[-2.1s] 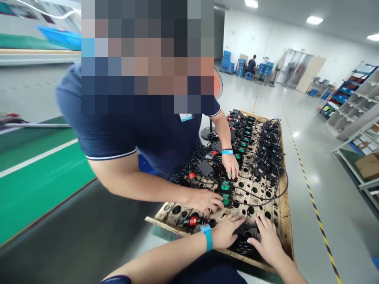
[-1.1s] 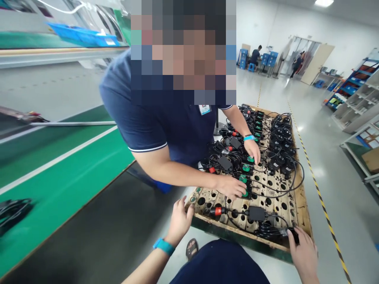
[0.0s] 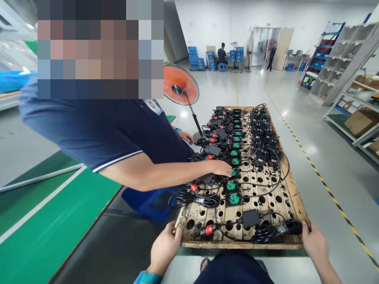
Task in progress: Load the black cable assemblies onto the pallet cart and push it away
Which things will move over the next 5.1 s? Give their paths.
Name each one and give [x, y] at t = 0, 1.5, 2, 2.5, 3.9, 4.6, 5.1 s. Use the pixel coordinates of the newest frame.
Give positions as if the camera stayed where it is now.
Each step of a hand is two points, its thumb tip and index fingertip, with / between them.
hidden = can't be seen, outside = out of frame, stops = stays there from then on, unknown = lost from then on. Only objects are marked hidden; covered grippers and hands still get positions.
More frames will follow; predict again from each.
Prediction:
left hand: [180, 224]/[177, 223] [178, 220]/[177, 222] [180, 216]/[184, 217] [181, 202]/[182, 204] [174, 199]/[177, 200] [173, 200]/[176, 202] [200, 222]/[197, 208]

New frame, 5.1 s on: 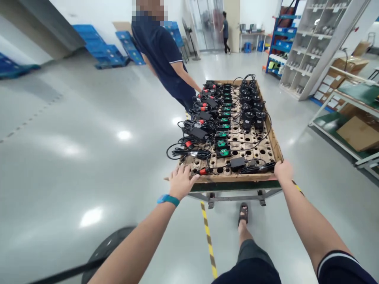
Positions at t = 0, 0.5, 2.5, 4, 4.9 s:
wooden pallet cart loaded with black cable assemblies: [229, 128] [227, 130] [232, 136] [228, 131] [232, 133]
left hand: [198, 175]/[192, 166] [205, 178]/[197, 167] [206, 182]/[201, 171] [202, 183]/[197, 181] [204, 181]/[202, 178]

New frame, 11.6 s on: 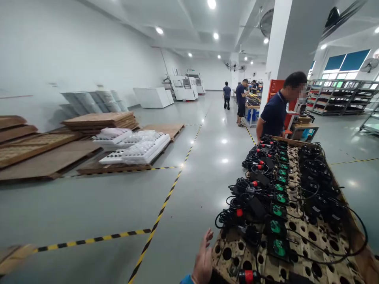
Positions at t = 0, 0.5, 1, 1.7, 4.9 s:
wooden pallet cart loaded with black cable assemblies: [287, 209] [269, 182] [275, 170] [245, 152] [266, 171]
left hand: [210, 246]/[210, 230] [219, 195]/[223, 187] [230, 164]/[230, 160] [213, 156]/[213, 155] [213, 186]/[220, 176]

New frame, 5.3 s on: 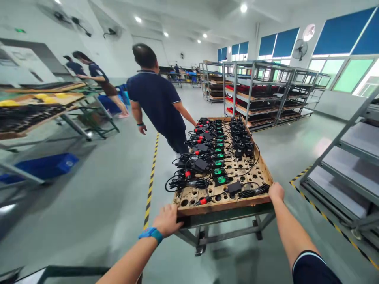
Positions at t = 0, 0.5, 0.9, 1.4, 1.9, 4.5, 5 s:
wooden pallet cart loaded with black cable assemblies: [220, 162] [226, 161] [234, 161] [218, 172] [226, 169] [228, 161] [235, 159]
right hand: [269, 184]/[273, 187] [273, 183]/[276, 186] [281, 184]/[281, 185] unknown

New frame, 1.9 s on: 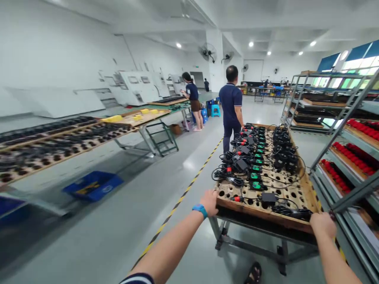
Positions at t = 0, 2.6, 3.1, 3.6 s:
wooden pallet cart loaded with black cable assemblies: [262, 167] [267, 162] [274, 162] [271, 162]
right hand: [320, 215]/[321, 216] [326, 209]/[328, 213] [342, 214]/[339, 214] [332, 212]/[333, 214]

